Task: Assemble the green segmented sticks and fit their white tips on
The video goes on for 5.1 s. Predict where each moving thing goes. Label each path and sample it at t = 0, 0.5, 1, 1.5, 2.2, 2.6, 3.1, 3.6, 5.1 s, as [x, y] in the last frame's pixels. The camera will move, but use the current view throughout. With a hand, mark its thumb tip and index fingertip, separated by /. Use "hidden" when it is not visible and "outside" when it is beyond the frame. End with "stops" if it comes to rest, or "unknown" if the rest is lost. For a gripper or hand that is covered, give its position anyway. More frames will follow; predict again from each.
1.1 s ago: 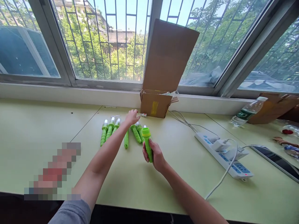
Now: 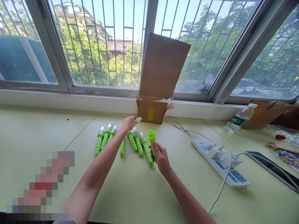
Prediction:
green segmented stick: [153, 146] [145, 145] [145, 144] [144, 147] [141, 149] [140, 151] [140, 151] [140, 148] [143, 146]
white plastic tip: [138, 119] [129, 127] [132, 137] [132, 144] hidden hidden hidden [129, 140] [131, 136]
left hand: [137, 122]/[137, 120] [128, 130]/[128, 128] [131, 138]/[131, 135] [133, 144]/[134, 141] [134, 138]/[133, 139] [135, 140]/[134, 140] [136, 139]/[134, 137] [123, 120]/[128, 125] [115, 125]/[114, 121]
right hand: [154, 142]/[150, 149] [144, 149]/[144, 146] [145, 148]/[145, 144] [145, 150]/[145, 143] [143, 154]/[143, 150] [142, 156]/[141, 151] [142, 155]/[140, 153] [143, 152]/[141, 148] [145, 151]/[143, 147]

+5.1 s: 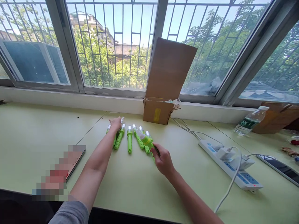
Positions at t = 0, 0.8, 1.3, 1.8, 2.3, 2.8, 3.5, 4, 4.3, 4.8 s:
white plastic tip: [140, 134] [138, 134] [137, 135] [137, 139] [135, 139] stops
clear plastic cap: [122, 120] [124, 116] [126, 129] [131, 136] stops
left hand: [121, 124]/[121, 121] [120, 112]/[120, 115] [120, 125]/[123, 129] [137, 135]/[134, 139] [136, 134]/[134, 139] [133, 132]/[131, 138] stops
right hand: [152, 149]/[150, 145] [151, 149]/[149, 146] [151, 149]/[149, 145] [149, 151]/[146, 144] [150, 151]/[149, 144] [152, 150]/[154, 143] [153, 149]/[154, 144] [153, 147]/[155, 139] stops

